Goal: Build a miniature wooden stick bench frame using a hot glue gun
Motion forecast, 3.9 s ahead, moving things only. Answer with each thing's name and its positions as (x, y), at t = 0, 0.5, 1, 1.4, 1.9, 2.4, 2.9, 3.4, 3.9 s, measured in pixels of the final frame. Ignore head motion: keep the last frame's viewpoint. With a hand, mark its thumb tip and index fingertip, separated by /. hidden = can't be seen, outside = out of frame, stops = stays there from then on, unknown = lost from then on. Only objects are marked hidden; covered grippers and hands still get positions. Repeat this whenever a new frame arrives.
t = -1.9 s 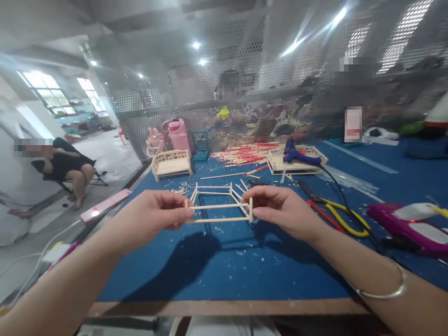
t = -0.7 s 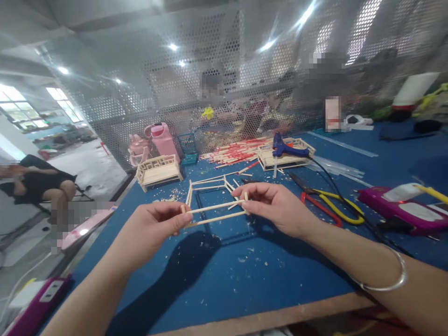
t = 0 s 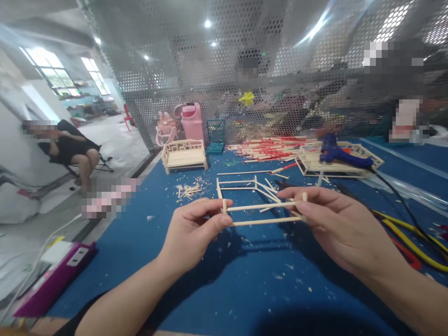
rectangular wooden stick frame: (252, 203) (254, 200) (254, 197) (256, 194) (254, 196) (256, 195) (260, 191) (256, 192) (253, 190)
left hand: (236, 214)/(234, 206) (232, 208)/(226, 216) (233, 208)/(225, 214) (235, 211)/(231, 213) (232, 211)/(233, 207) (228, 205)/(228, 207) (231, 206)/(229, 210) (224, 204)/(225, 189) (227, 202)/(224, 190)
right hand: (292, 203)/(294, 208) (298, 197)/(285, 196) (295, 202)/(293, 207) (292, 206)/(302, 211) (291, 206)/(298, 213) (293, 212)/(292, 197) (295, 207)/(295, 196) (294, 204)/(286, 187) (292, 201)/(289, 183)

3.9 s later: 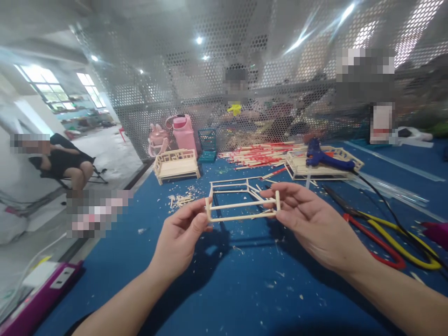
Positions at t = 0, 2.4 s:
blue hot glue gun: (322, 157) outside
left hand: (212, 214)/(212, 201) (230, 233)/(227, 220)
right hand: (274, 209)/(272, 191) outside/(440, 287)

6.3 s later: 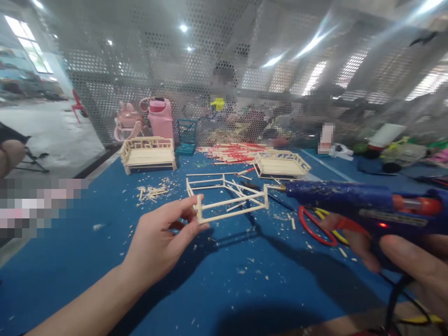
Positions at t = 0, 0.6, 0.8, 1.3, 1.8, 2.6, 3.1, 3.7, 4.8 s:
rectangular wooden stick frame: (223, 197) (219, 195) (221, 196) (218, 216) (213, 220) (221, 221) stops
blue hot glue gun: (374, 207) (280, 163) (279, 163) (285, 166) stops
short wooden stick: hidden hidden hidden hidden (260, 168) (264, 173) (255, 177) (249, 188) (237, 187)
left hand: (202, 219)/(204, 199) (201, 216)/(201, 197) (201, 218)/(202, 198) (192, 244)/(199, 231) (181, 254)/(198, 245) (267, 176)/(266, 180) (161, 240)/(155, 223) (167, 191)/(164, 189) (206, 197)/(201, 181)
right hand: (379, 234)/(354, 246) (287, 170)/(280, 159) (288, 170)/(284, 158) (243, 205)/(245, 211) (262, 173)/(263, 168) (277, 176)/(261, 170) (259, 177)/(252, 181) (251, 192)/(249, 187) (243, 199)/(230, 189)

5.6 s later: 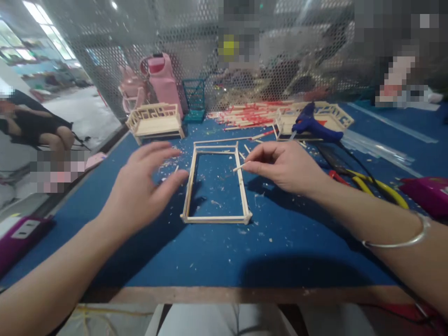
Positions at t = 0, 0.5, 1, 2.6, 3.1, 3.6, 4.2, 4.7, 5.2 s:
rectangular wooden stick frame: (216, 181) (216, 181) (216, 181) (232, 213) (225, 201) stops
blue hot glue gun: (311, 124) (311, 124) (311, 124) (311, 124) (311, 124) (311, 124) (301, 120) (226, 154) (217, 180)
short wooden stick: (239, 167) (245, 208) (256, 155) hidden (325, 257) (130, 246) (155, 152) hidden hidden
short wooden stick: (182, 166) (175, 174) (175, 174) (175, 174) (175, 174) (175, 174) (175, 174) hidden hidden
left hand: (183, 171)/(178, 154) (227, 232)/(232, 209) unknown
right hand: (242, 166)/(246, 170) (243, 200)/(249, 210) (253, 143)/(251, 152) unknown

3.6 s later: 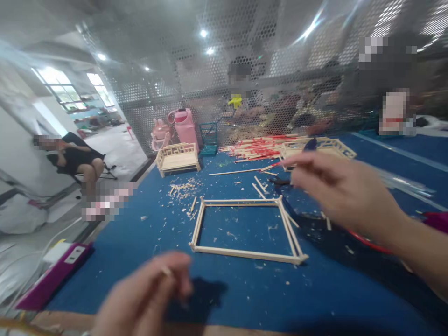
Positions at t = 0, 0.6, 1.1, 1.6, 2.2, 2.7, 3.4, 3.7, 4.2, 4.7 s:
blue hot glue gun: (311, 147) (306, 152) (237, 190) (229, 211) (230, 209) (234, 207) (231, 209) (238, 196) (228, 213) (229, 215)
short wooden stick: (167, 272) (180, 186) hidden hidden hidden hidden hidden (187, 192) hidden hidden
left hand: (157, 240)/(170, 240) (184, 186)/(179, 200) (188, 194)/(188, 201) (188, 195)/(188, 205) (189, 197)/(190, 205) (191, 197)/(189, 205) (192, 198)/(191, 205) (192, 198)/(191, 204) (200, 195)/(192, 201) (199, 194)/(197, 201)
right hand: (287, 175)/(276, 175) (314, 161)/(312, 153) (249, 191)/(236, 185) (230, 210)/(230, 209) (234, 208)/(231, 210) (241, 207)/(233, 208) (239, 211)/(231, 210) (240, 210)/(235, 203) (232, 225)/(230, 227) (231, 228)/(225, 227)

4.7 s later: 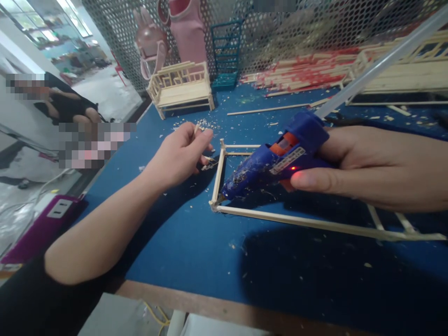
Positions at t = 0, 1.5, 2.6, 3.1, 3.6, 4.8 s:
rectangular wooden stick frame: (298, 191) (288, 188) hidden hidden hidden hidden
blue hot glue gun: (279, 159) hidden hidden outside hidden hidden
left hand: (214, 132)/(209, 145) (202, 156)/(202, 140) (193, 113)/(161, 118) (180, 102)/(150, 110) unknown

